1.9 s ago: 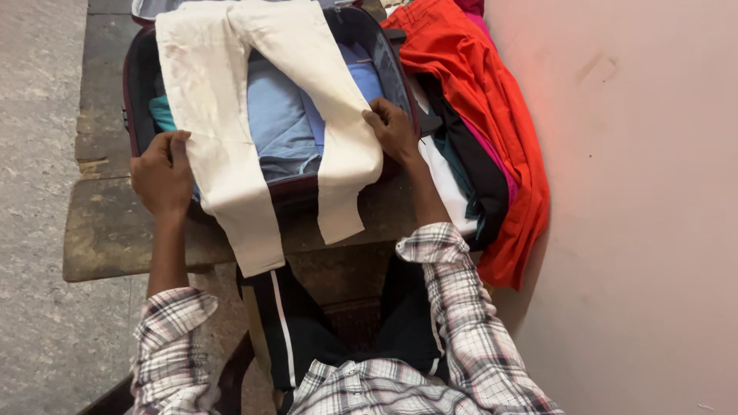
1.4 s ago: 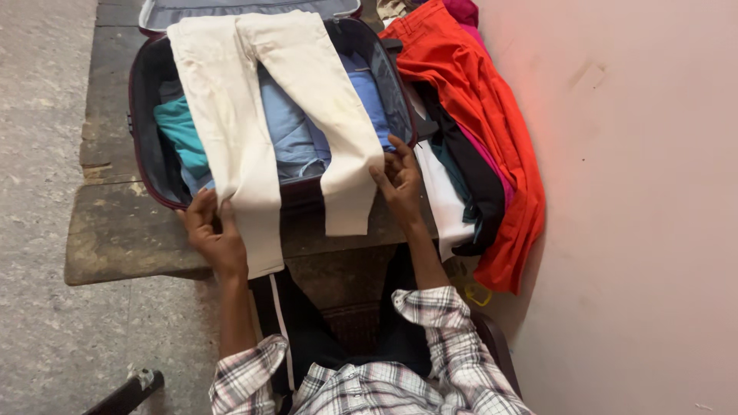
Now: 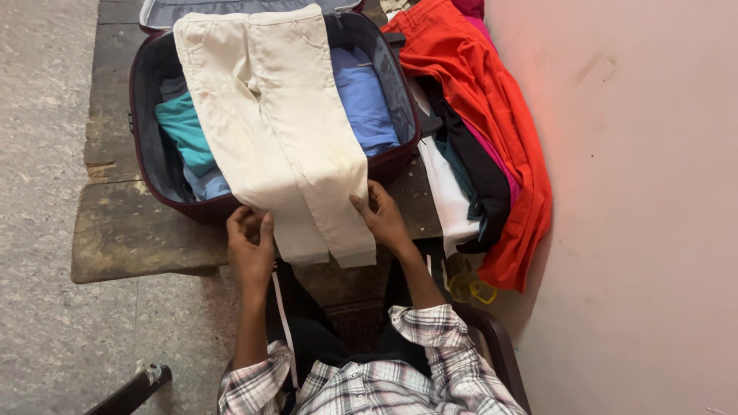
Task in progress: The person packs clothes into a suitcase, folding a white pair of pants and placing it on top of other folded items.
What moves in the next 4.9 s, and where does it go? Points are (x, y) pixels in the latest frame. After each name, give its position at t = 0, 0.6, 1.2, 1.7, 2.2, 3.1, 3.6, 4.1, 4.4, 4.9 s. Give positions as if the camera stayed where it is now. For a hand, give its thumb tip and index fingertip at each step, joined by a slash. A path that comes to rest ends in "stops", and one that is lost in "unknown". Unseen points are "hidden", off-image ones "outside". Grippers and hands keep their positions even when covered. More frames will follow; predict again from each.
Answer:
white pants: (285, 133) (291, 157) (309, 185) (308, 188) (318, 204) (322, 208) (323, 212) (328, 213) (325, 209) (306, 197)
left hand: (272, 220)/(249, 211) (273, 236)/(267, 235) (312, 297)/(311, 285) (274, 229)/(252, 217) (300, 277)/(293, 256) (289, 257)/(282, 238) (291, 217)/(268, 210) (275, 211)/(262, 206) (306, 216)/(303, 215) (336, 232)/(319, 199)
right hand: (351, 201)/(354, 193) (355, 242)/(361, 240) (362, 257)/(354, 250) (350, 207)/(351, 186) (374, 223)/(367, 219) (360, 216)/(359, 209) (363, 196)/(362, 183) (367, 189)/(362, 189) (349, 209)/(346, 197) (332, 247)/(324, 189)

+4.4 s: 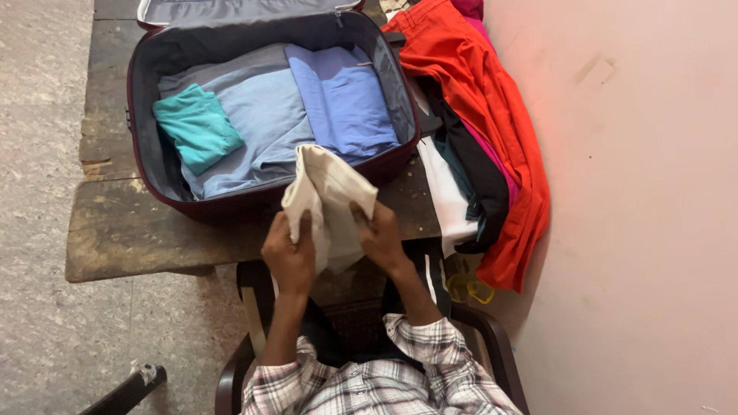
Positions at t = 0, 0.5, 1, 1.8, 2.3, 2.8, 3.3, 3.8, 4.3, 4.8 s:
white pants: (326, 205) (309, 193) (334, 216) (273, 123) (288, 139) (288, 163) (289, 167) (297, 171) (300, 171) (297, 162)
left hand: (307, 212)/(305, 211) (338, 228)/(321, 195) (295, 200)/(317, 208) outside (279, 147)/(247, 121) (323, 263)/(274, 241) (323, 283)/(295, 274) (354, 325)/(347, 321) (351, 339)/(330, 327) (333, 272)/(296, 251)
right hand: (350, 206)/(348, 194) (335, 244)/(327, 185) (367, 233)/(367, 188) (321, 232)/(317, 215) (324, 266)/(330, 266) (325, 304)/(343, 300) (334, 318)/(361, 310) (339, 271)/(339, 252) (334, 239)/(330, 228) (337, 277)/(335, 271)

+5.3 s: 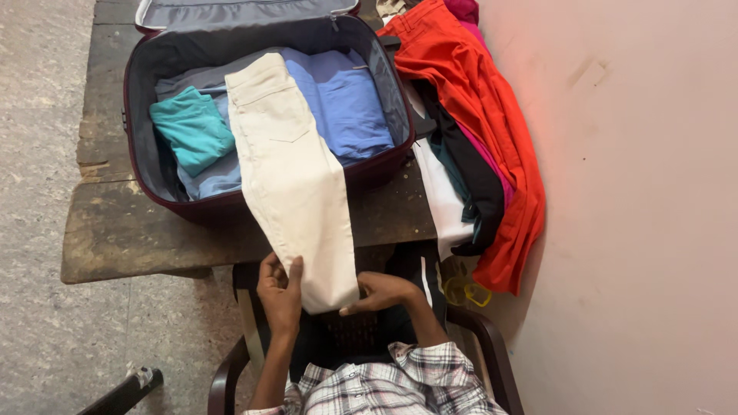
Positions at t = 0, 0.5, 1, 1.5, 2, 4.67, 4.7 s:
white pants: (295, 184) (306, 210) (311, 230) (319, 235) (359, 220) (445, 116) (448, 117)
left hand: (301, 262)/(289, 253) (349, 309)/(337, 299) (292, 246)/(293, 233) (346, 287)/(346, 271) (327, 278)/(294, 238) outside outside
right hand: (345, 311)/(339, 295) (342, 254)/(334, 248) (346, 308)/(337, 278) (377, 236)/(357, 217) (387, 223)/(396, 203) (519, 286)/(530, 267) (520, 282)/(531, 264)

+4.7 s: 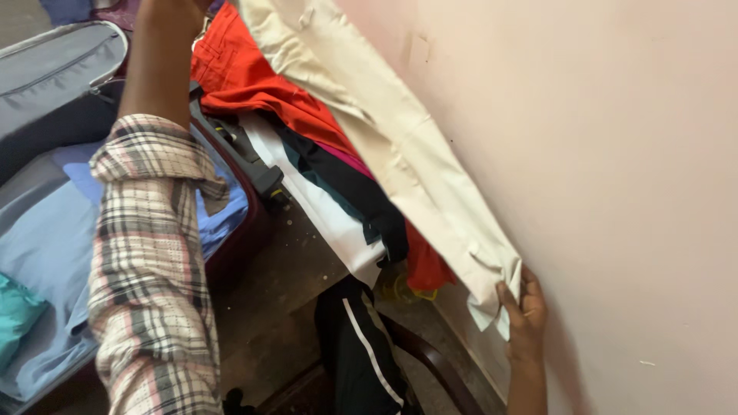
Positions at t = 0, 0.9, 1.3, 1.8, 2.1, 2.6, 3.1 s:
white pants: (386, 138) (342, 127) (421, 141) stops
folded teal garment: (14, 316) (14, 316) (14, 316) (14, 316) (14, 316) (159, 151) (147, 144)
left hand: outside (275, 142)/(280, 118) (265, 175)/(263, 147) (233, 182)/(233, 171) (231, 160)/(219, 141) (196, 198)/(168, 163) (160, 166)/(146, 147)
right hand: (497, 282)/(508, 261) (412, 266)/(426, 231) (425, 272)/(432, 255) (363, 218)/(359, 206) (309, 161)/(306, 153) (296, 175)/(302, 145) (272, 164)/(272, 134)

